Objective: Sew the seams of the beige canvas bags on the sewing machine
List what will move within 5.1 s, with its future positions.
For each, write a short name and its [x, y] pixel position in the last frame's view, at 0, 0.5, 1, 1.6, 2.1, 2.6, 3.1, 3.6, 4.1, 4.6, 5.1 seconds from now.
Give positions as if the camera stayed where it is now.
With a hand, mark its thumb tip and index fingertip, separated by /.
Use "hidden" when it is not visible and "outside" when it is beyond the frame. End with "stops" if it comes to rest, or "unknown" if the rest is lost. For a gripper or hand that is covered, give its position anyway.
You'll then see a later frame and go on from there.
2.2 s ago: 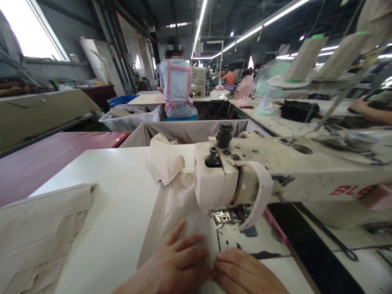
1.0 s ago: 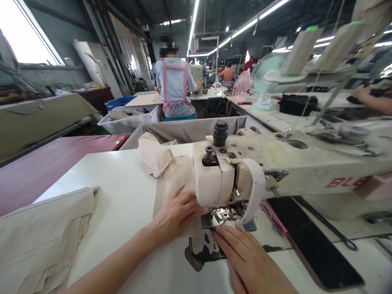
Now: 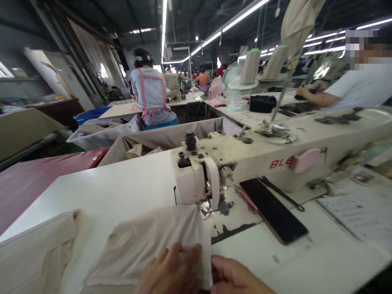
hemmed beige canvas bag: [150, 249] [159, 240] [155, 240] [147, 246] [150, 239] [149, 243] [146, 253] [144, 246] [149, 228] [145, 225] [146, 227]
left hand: [177, 270]/[193, 247] [196, 283]/[199, 236] [201, 223]/[203, 223] [198, 215]/[197, 224] [197, 209]/[198, 217] [207, 244]/[205, 228] [197, 236]/[199, 246] [203, 240]/[208, 225] [197, 222]/[204, 220] [202, 220]/[207, 226] [199, 219]/[205, 226]

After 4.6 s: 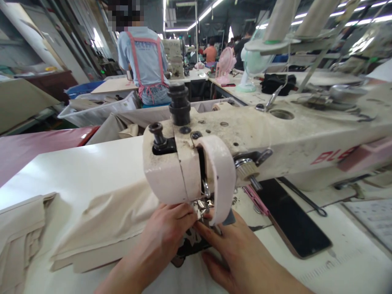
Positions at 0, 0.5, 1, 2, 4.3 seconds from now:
right hand: [216, 256]/[191, 228] [214, 254]/[195, 229] [222, 250]/[196, 222] [224, 240]/[198, 220] unknown

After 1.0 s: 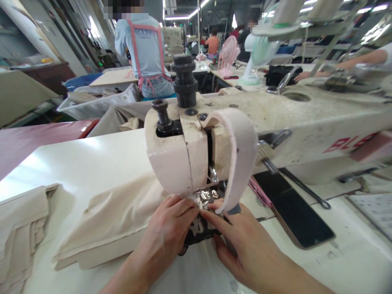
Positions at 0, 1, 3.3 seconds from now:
right hand: [224, 240]/[199, 213] [227, 230]/[200, 211] unknown

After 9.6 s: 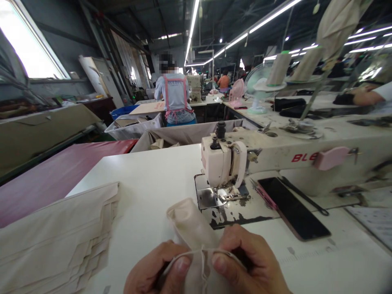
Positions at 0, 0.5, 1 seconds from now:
hemmed beige canvas bag: [196, 245] [195, 244] [187, 235]
right hand: [214, 256]/[222, 266] [217, 249]/[220, 259] [222, 250]/[216, 233]

